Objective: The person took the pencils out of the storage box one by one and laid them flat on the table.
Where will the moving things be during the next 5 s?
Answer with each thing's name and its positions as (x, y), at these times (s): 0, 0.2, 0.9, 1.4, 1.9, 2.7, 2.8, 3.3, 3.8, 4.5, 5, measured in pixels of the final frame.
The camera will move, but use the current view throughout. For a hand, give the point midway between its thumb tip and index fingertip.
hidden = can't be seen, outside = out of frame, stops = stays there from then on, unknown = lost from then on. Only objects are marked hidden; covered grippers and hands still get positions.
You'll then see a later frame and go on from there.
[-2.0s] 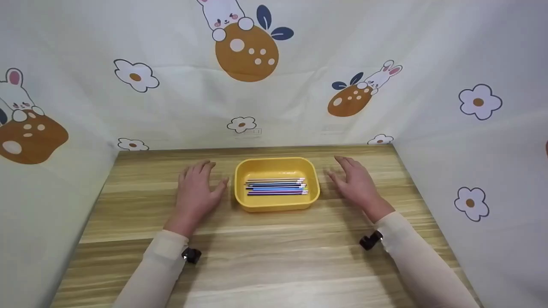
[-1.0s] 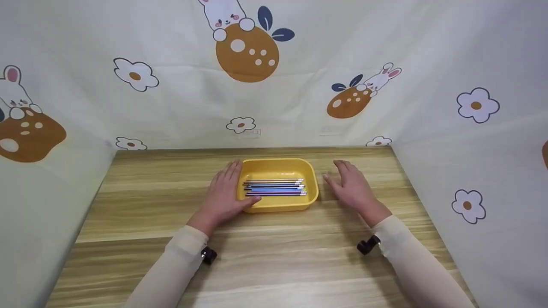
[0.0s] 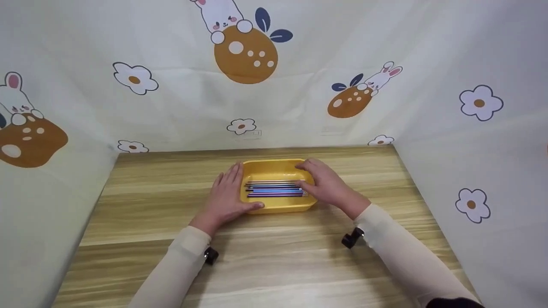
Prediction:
dark blue striped pencil: (277, 196) (277, 196) (277, 196) (278, 198) (279, 199) (284, 187) (288, 184) (309, 173) (329, 168) (348, 163) (347, 167)
right hand: (292, 179) (283, 187) (274, 200) (274, 201) (274, 202) (281, 189) (283, 187) (305, 177) (325, 171) (342, 166) (342, 169)

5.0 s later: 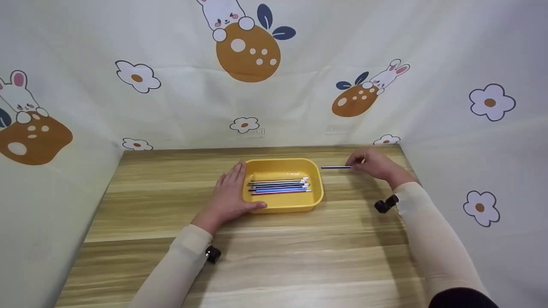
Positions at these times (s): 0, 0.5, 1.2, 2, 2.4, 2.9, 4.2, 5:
right hand: (347, 169) (344, 171) (343, 173) (339, 167) (321, 162) (291, 174) (274, 198) (276, 198)

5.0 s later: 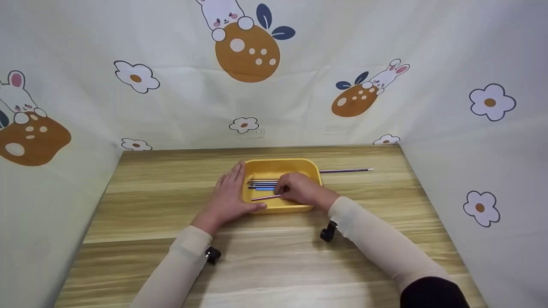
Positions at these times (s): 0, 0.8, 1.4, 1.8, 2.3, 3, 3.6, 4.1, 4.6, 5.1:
red striped pencil: (281, 196) (280, 196) (281, 187) (287, 184) (300, 182) (323, 178) (339, 175) (350, 173) stops
right hand: (275, 198) (275, 199) (278, 191) (283, 187) (295, 185) (316, 183) (334, 179) (344, 176) stops

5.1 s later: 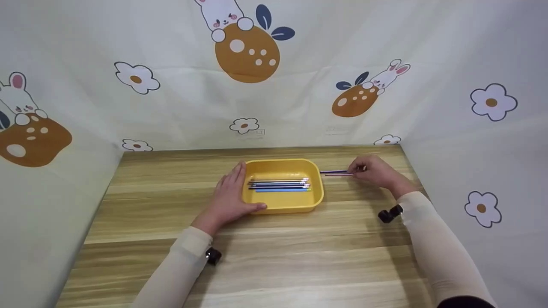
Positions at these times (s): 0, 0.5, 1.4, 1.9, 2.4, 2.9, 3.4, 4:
right hand: (348, 177) (345, 179) (342, 179) (342, 178) (339, 174) (313, 170) (284, 185) (280, 194)

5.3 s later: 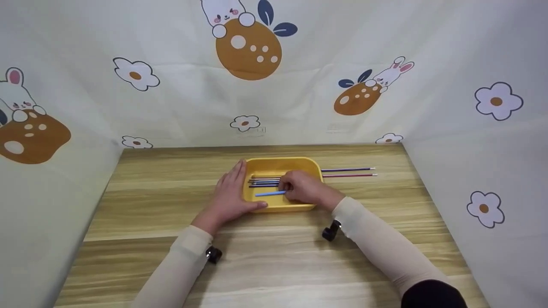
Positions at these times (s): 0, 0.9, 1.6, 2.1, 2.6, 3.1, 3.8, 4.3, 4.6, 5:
light blue pencil: (283, 192) (283, 187) (292, 182) (307, 178) (324, 176) (337, 175) (351, 175) (358, 174) stops
right hand: (280, 196) (280, 191) (289, 186) (305, 182) (319, 180) (333, 178) (346, 177) (353, 177) stops

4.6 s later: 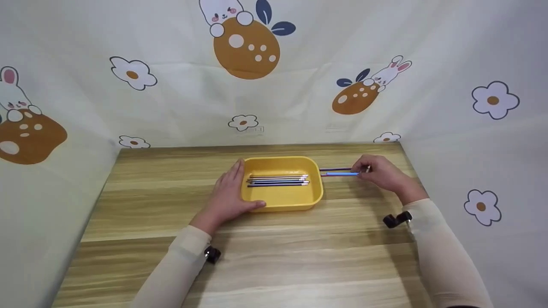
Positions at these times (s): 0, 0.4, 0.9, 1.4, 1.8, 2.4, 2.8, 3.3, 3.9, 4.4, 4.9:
right hand: (352, 176) (351, 178) (348, 180) (346, 181) (345, 183) (345, 183) (342, 179) (323, 171) (286, 179) (276, 187) (275, 188)

